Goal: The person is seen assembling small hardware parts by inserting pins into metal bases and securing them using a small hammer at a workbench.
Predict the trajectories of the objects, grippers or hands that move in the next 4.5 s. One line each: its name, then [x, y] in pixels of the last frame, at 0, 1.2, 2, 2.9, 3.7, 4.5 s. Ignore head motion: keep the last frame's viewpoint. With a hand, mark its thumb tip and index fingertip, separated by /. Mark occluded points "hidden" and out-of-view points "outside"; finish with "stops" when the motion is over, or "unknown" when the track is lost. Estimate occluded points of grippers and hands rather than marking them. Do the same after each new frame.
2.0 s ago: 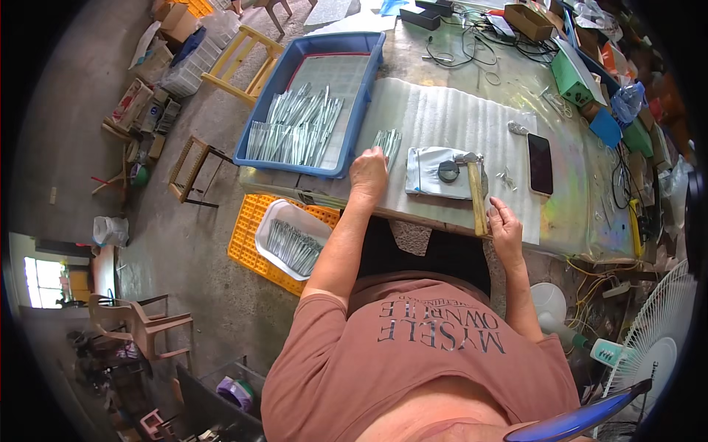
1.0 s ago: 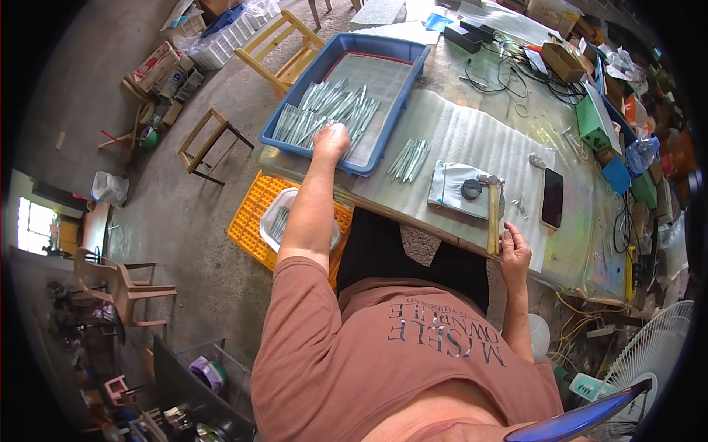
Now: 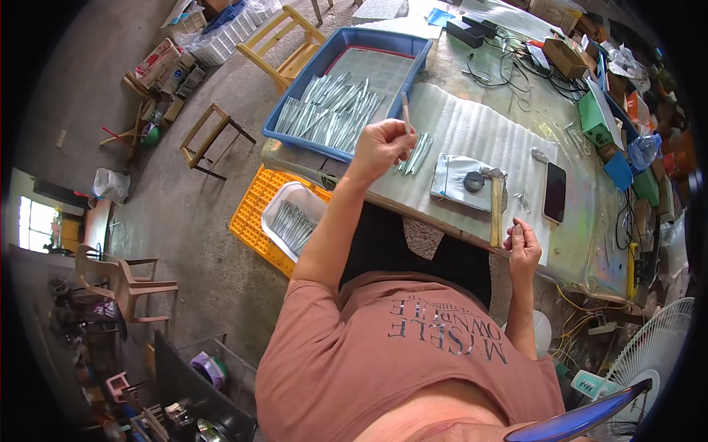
slim silver metal rod: [406, 119] [475, 200] [473, 204] [476, 209] [466, 204] [458, 201]
left hand: [414, 135]/[415, 135] [485, 215]/[482, 215] [483, 218]/[485, 215] [482, 217]/[484, 215] [475, 214]/[477, 215] [466, 213]/[466, 212]
right hand: [516, 229]/[515, 219] [483, 230]/[475, 232] unknown

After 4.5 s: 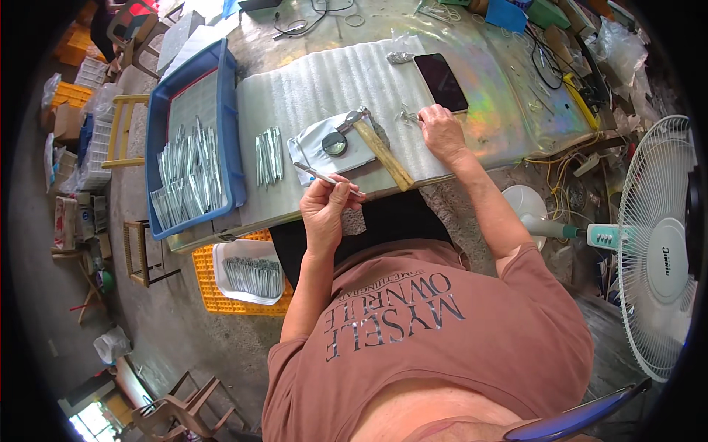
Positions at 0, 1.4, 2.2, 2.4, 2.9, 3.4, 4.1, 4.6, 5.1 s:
slim silver metal rod: [327, 179] [359, 177] [364, 183] [360, 180] [309, 181] [309, 181] [311, 183] [305, 140] [305, 138]
tiny metal pin: hidden [377, 181] [363, 185] [360, 186] [352, 188] [353, 188] [349, 184] hidden hidden
left hand: [343, 185]/[345, 182] [374, 190]/[379, 186] [373, 199]/[372, 204] [370, 196]/[371, 196] [320, 185]/[328, 179] [323, 185]/[329, 179] [326, 185]/[328, 179] [322, 142]/[322, 142] [321, 139]/[323, 140]
right hand: [423, 122]/[423, 118] [380, 179]/[378, 179] [378, 192]/[382, 189] [378, 187]/[383, 188] [358, 186]/[357, 193] [359, 186]/[358, 192] [355, 183]/[355, 190] [370, 183]/[368, 193] [374, 186]/[372, 194]

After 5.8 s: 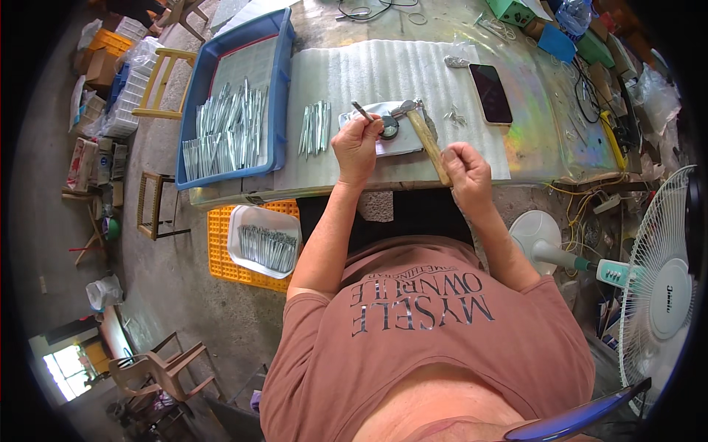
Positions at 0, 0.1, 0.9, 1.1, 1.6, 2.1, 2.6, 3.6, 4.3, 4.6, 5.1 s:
small hammer with wooden handle: [424, 134] [424, 134] [439, 98] [432, 106] [460, 65] [453, 66] [448, 62] [431, 115] [443, 78] [433, 111] [432, 122]
slim silver metal rod: [367, 116] [378, 117] [389, 118] [388, 116] [387, 117] [390, 117] [385, 118] [391, 115] [387, 119] [395, 118] [387, 117]
left hand: [380, 122]/[378, 124] [383, 123]/[381, 124] [392, 124]/[389, 122] stops
right hand: [443, 153]/[443, 155] [438, 153]/[444, 144] [457, 142]/[453, 106] [457, 149]/[453, 111] [483, 143]/[470, 96] [497, 131]/[486, 82] [486, 136]/[474, 89] [468, 151]/[459, 113] [493, 133]/[482, 84] [473, 145]/[461, 105] [447, 147]/[443, 122]

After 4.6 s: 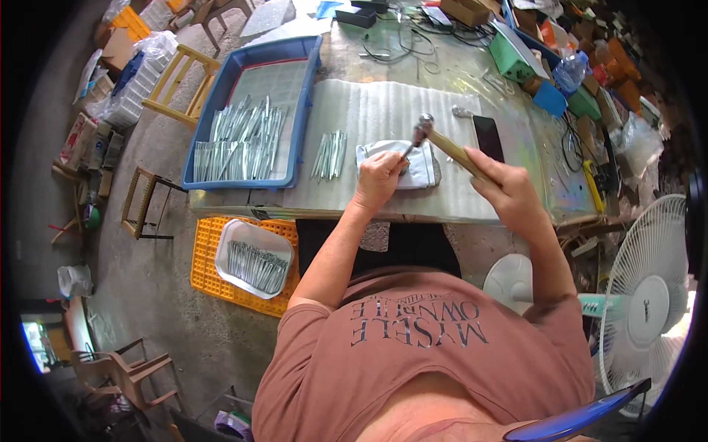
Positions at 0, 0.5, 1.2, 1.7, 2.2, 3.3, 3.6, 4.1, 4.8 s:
small hammer with wooden handle: [451, 150] [438, 161] [425, 172] stops
slim silver metal rod: [405, 155] [398, 153] [334, 155] hidden hidden hidden hidden hidden hidden
slim silver metal rod: hidden hidden hidden hidden hidden hidden hidden [283, 138] [394, 187]
left hand: [404, 160]/[395, 163] [401, 160]/[398, 158] [339, 170]/[335, 170] [324, 160]/[319, 164] [320, 162]/[320, 162] [261, 162]/[257, 157] [262, 165]/[259, 161] [286, 150]/[289, 140] [401, 199]/[402, 198]
right hand: [477, 182]/[470, 148] [448, 184]/[445, 163] [428, 191]/[430, 167] [456, 189]/[458, 173] [454, 192]/[453, 176] [458, 193]/[455, 180] [454, 193]/[452, 180] [465, 193]/[461, 180] [413, 214]/[407, 214]

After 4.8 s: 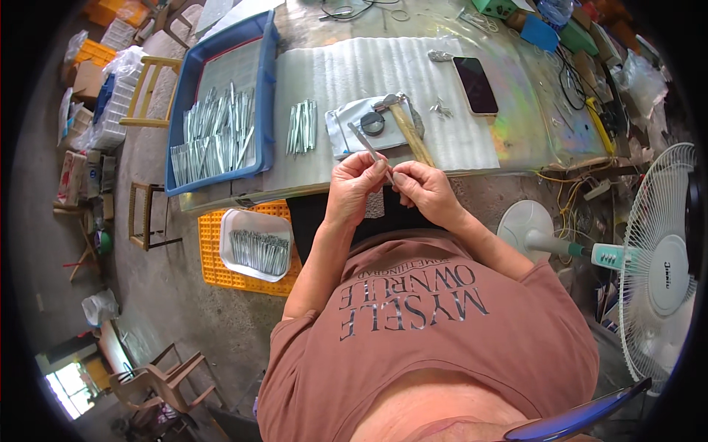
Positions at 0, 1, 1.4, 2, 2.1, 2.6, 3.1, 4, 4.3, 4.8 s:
slim silver metal rod: [371, 150] [376, 168] [380, 168] [399, 161] [399, 160] [396, 168] [364, 156] [359, 158] [350, 148] [342, 112]
tiny metal pin: hidden hidden hidden [422, 156] [413, 164] [407, 169] [401, 174] [393, 166] [386, 161] hidden
left hand: [380, 162]/[382, 161] [388, 177]/[389, 173] [391, 178]/[392, 175] [410, 172]/[411, 169] [411, 172]/[412, 170] [404, 176]/[406, 179] [370, 157]/[376, 155] [373, 160]/[379, 156] [361, 150]/[366, 149] [355, 114]/[359, 115]
right hand: [398, 176]/[392, 177] [441, 117]/[442, 115] [446, 119]/[445, 116] [427, 153]/[423, 154] [419, 161]/[414, 162] [414, 172]/[415, 169] [406, 171]/[403, 180] [399, 163]/[398, 169] [392, 160]/[392, 166] [409, 161]/[404, 172]

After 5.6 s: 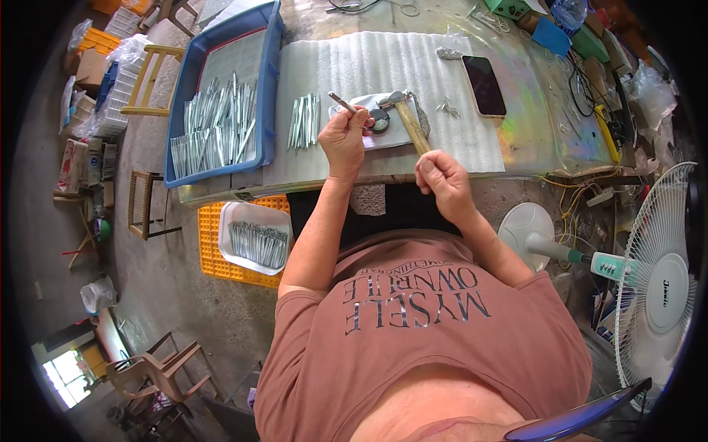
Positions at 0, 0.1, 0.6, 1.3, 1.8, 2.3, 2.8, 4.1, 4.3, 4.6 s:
small hammer with wooden handle: [410, 125] [410, 125] [427, 108] [483, 51] [540, 16] [542, 13] [438, 90] [413, 126] stops
slim silver metal rod: [351, 108] [355, 107] [375, 114] [376, 111] [380, 111] [387, 110] [378, 109] hidden hidden hidden
left hand: [363, 111]/[366, 111] [367, 112]/[369, 113] [381, 118]/[376, 118] [381, 117]/[375, 118] [382, 116]/[378, 117] [384, 117]/[378, 117] [383, 115]/[379, 113] [318, 127]/[308, 131] [318, 128]/[309, 133] [276, 109]/[270, 114]
right hand: [425, 162]/[421, 170] [430, 150]/[430, 153] [430, 135]/[433, 111] [497, 123]/[495, 65] [531, 108]/[537, 37] [529, 100]/[531, 26] [460, 127]/[454, 89] [422, 147]/[423, 121] stops

